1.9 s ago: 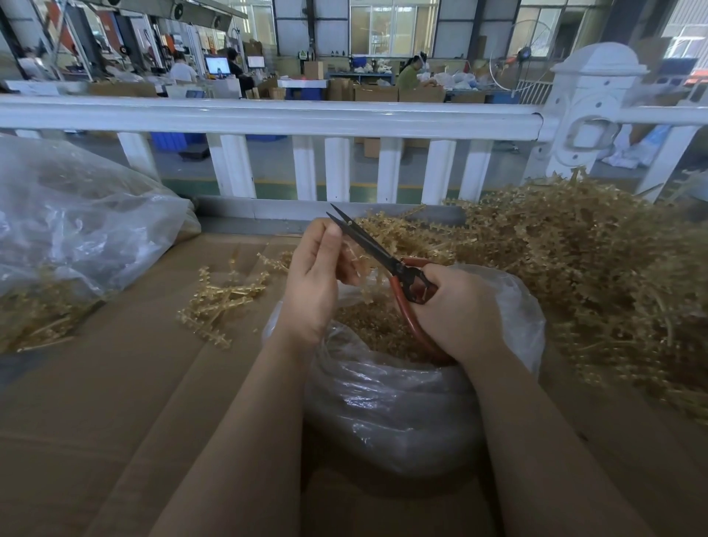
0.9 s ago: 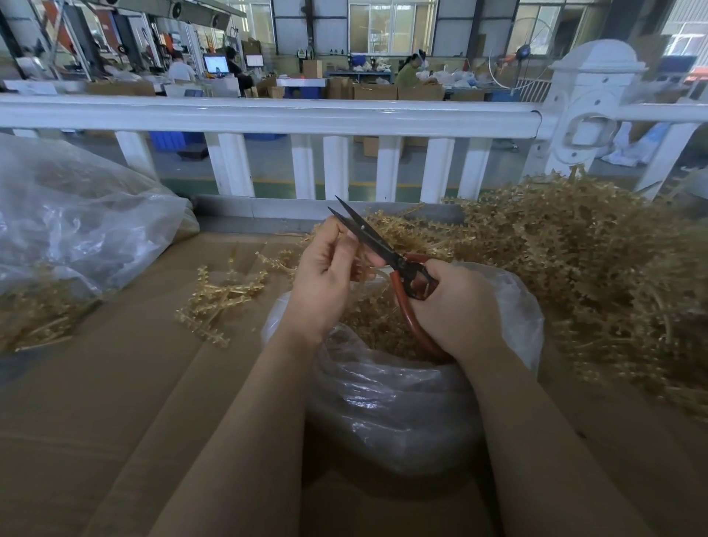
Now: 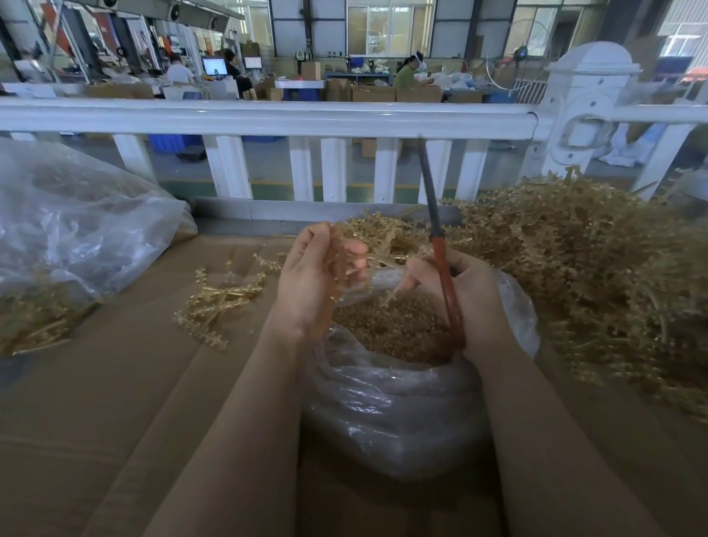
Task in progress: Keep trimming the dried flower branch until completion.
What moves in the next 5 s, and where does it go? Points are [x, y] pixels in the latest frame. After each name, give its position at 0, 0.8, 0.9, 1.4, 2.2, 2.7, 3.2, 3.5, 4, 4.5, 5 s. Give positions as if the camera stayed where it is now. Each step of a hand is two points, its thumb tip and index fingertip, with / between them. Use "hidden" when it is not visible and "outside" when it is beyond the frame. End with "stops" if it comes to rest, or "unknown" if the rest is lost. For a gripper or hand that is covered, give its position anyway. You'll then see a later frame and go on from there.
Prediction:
red-handled scissors: [438, 239] [468, 232] [467, 232] [463, 235] [424, 252] [419, 253] [418, 254] [411, 256] [418, 254] [450, 240] [427, 241]
golden dried flower branch: [371, 261] [389, 253] [387, 251] [371, 237] [220, 257] [214, 285] stops
golden dried flower branch: hidden hidden hidden hidden hidden hidden hidden hidden [341, 254] [347, 230] [371, 246]
left hand: [323, 224]/[342, 234] [349, 259]/[369, 231] [353, 250]/[366, 233] [330, 237]/[344, 224] [190, 271]/[189, 260] [230, 260]/[180, 238] [354, 271]/[365, 251] [365, 288]/[369, 263] [346, 247]/[354, 263] [325, 212]/[349, 223] [374, 231]/[367, 266]
right hand: [406, 263]/[406, 278] [433, 248]/[424, 269] [431, 249]/[425, 262] [430, 257]/[424, 259] [407, 268]/[408, 277] [404, 269]/[407, 283] [406, 268]/[410, 280] [403, 265]/[410, 288] [407, 265]/[412, 281] [419, 255]/[417, 274] [392, 275]/[401, 258]

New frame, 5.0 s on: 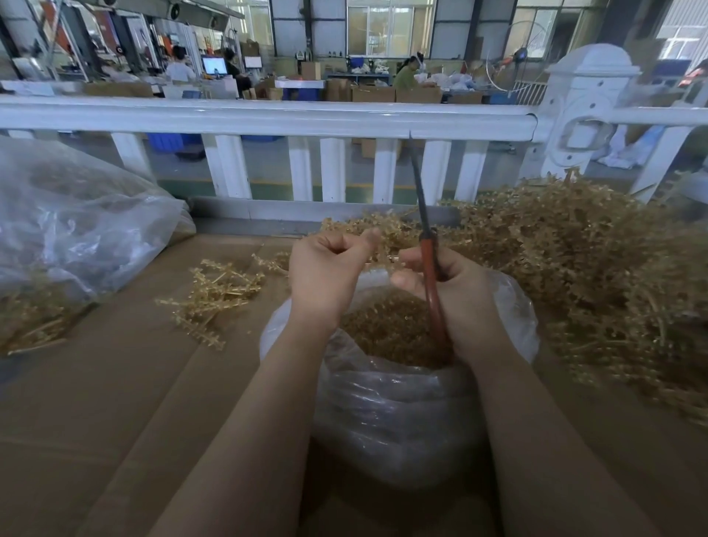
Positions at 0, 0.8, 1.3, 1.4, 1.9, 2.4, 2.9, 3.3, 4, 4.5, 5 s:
red-handled scissors: [427, 241] [447, 237] [444, 238] [443, 237] [437, 244] [432, 242] [431, 245] [423, 246] [395, 267] stops
golden dried flower branch: [371, 246] [377, 255] [375, 271] [374, 272] [376, 272] [371, 270] [366, 273] [360, 265] [334, 263] [330, 264] [326, 266]
left hand: [373, 230]/[367, 266] [385, 248]/[396, 256] [393, 271]/[399, 278] [395, 274]/[404, 279] [391, 259]/[397, 278] [385, 255]/[396, 275] [396, 276]/[397, 273] [387, 263]/[386, 258] [354, 244]/[354, 243] [357, 246]/[357, 245] [352, 253]/[355, 246]
right hand: [392, 275]/[401, 257] [413, 254]/[416, 267] [414, 256]/[411, 265] [414, 260]/[411, 265] [406, 273]/[402, 271] [402, 266]/[405, 271] [400, 274]/[401, 271] [390, 266]/[405, 269] [368, 292]/[395, 277] stops

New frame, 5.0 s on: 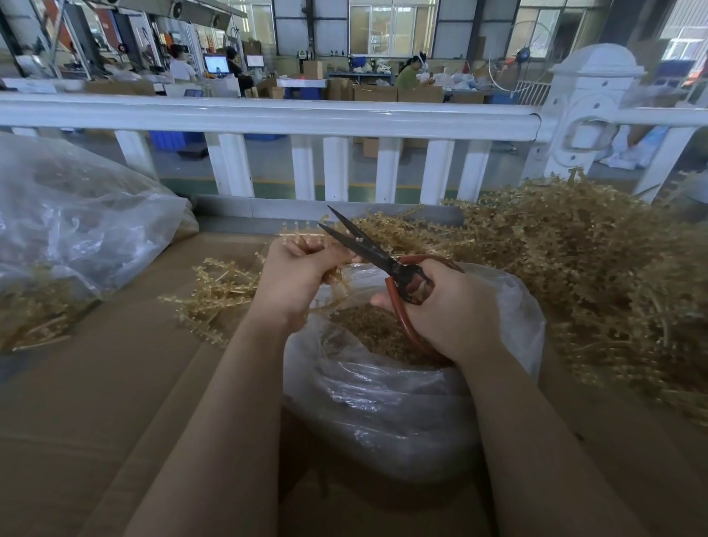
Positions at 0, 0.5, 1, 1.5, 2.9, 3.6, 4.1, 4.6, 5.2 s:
golden dried flower branch: [330, 265] [330, 269] [332, 277] [334, 274] [340, 281] [340, 282] [343, 285] stops
left hand: [355, 252]/[359, 245] [355, 257]/[360, 252] [358, 268]/[363, 265] [348, 253]/[359, 251] [348, 252]/[357, 248] [351, 254]/[358, 255] [357, 257]/[366, 261] [358, 264]/[368, 266] [355, 263]/[366, 262]
right hand: [374, 291]/[397, 279] [372, 294]/[396, 284] [370, 296]/[394, 287] [375, 295]/[397, 287] [374, 298]/[396, 290] [373, 299]/[395, 283] [373, 299]/[396, 290] [372, 301]/[409, 303] [369, 295]/[400, 300]

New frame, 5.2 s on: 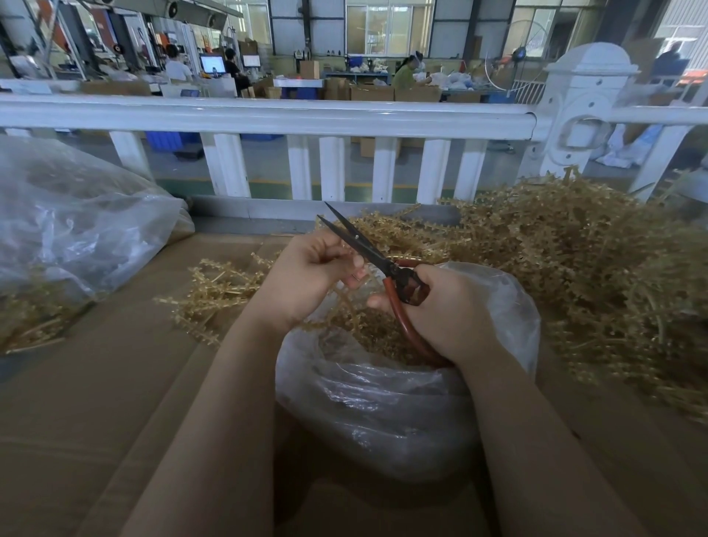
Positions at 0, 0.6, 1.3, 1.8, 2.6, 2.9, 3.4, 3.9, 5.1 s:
red-handled scissors: [394, 271] [401, 262] [450, 235] [443, 239] [424, 244] [410, 255] [395, 267] [396, 270] [438, 238]
golden dried flower branch: [343, 288] [366, 287] [394, 258] [387, 258] [345, 234] [329, 219] [316, 215] [296, 215] [363, 254]
left hand: [351, 262]/[363, 261] [370, 270]/[376, 275] [386, 278]/[381, 286] [369, 262]/[385, 280] [352, 242]/[351, 236] [351, 241]/[345, 228] [345, 239]/[343, 223] [325, 232]/[316, 221] [350, 219]/[377, 241]
right hand: [365, 294]/[396, 299] [375, 285]/[386, 290] [418, 255]/[419, 267] [411, 257]/[412, 264] [394, 263]/[406, 270] [384, 271]/[396, 258] [371, 287]/[394, 273] [371, 288]/[393, 287] [402, 265]/[405, 265]

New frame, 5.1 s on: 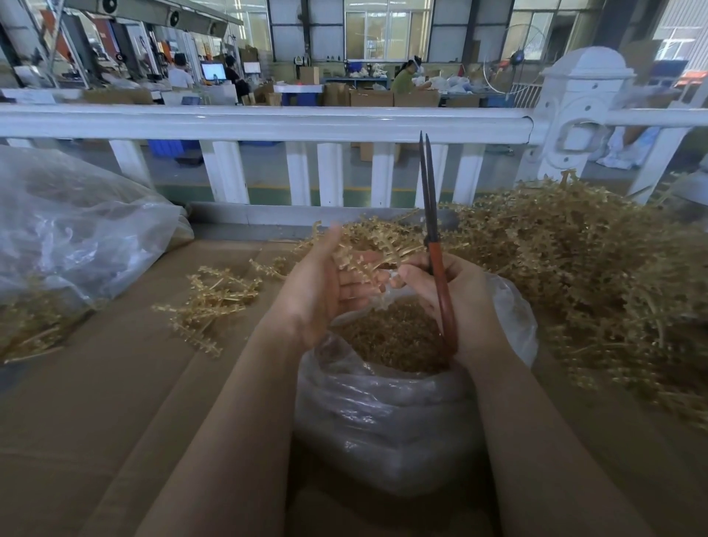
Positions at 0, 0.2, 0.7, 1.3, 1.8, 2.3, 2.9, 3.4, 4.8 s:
red-handled scissors: [434, 244] [428, 245] [403, 261] [395, 270] [396, 270] [395, 268] [396, 268] [395, 271] [400, 260]
golden dried flower branch: [360, 260] [355, 259] [325, 227] [327, 232] [330, 232] [332, 236] [335, 244] [334, 245] [351, 256]
left hand: [347, 226]/[374, 247] [409, 283]/[393, 279] [350, 238]/[351, 238] [346, 244]/[348, 237] [350, 242]/[349, 236] [357, 251]/[355, 246] [354, 259]/[359, 255] [352, 256]/[353, 258] [375, 266]/[378, 267]
right hand: [398, 271]/[401, 271] [394, 270]/[396, 271] [376, 279]/[389, 268] [372, 289]/[395, 284] [369, 290]/[397, 293] [369, 292]/[404, 296] [375, 293]/[403, 287] [372, 288]/[402, 291] [382, 279]/[391, 286]

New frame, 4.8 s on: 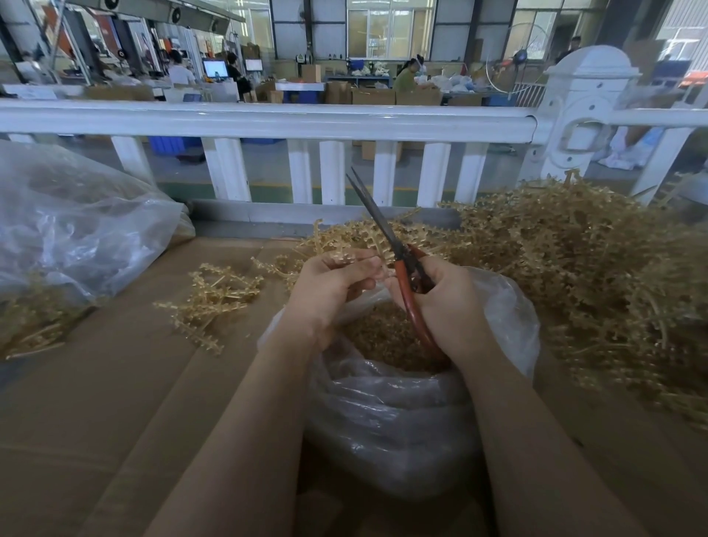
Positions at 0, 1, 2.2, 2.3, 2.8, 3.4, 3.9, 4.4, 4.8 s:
golden dried flower branch: [354, 254] [340, 239] [341, 246] [341, 246] [344, 246] [340, 255] stops
left hand: [377, 263]/[381, 265] [356, 251]/[355, 250] [355, 245]/[359, 249] [356, 246]/[359, 249] [361, 244]/[361, 251] [355, 249]/[355, 252] [360, 243]/[366, 250] [363, 249]/[368, 253] [358, 248]/[365, 246]
right hand: [384, 277]/[393, 285] [374, 287]/[409, 289] [371, 292]/[415, 302] [373, 292]/[410, 300] [374, 285]/[406, 289] [375, 288]/[408, 290] [374, 288]/[410, 294] [375, 288]/[416, 298] [373, 290]/[405, 294]

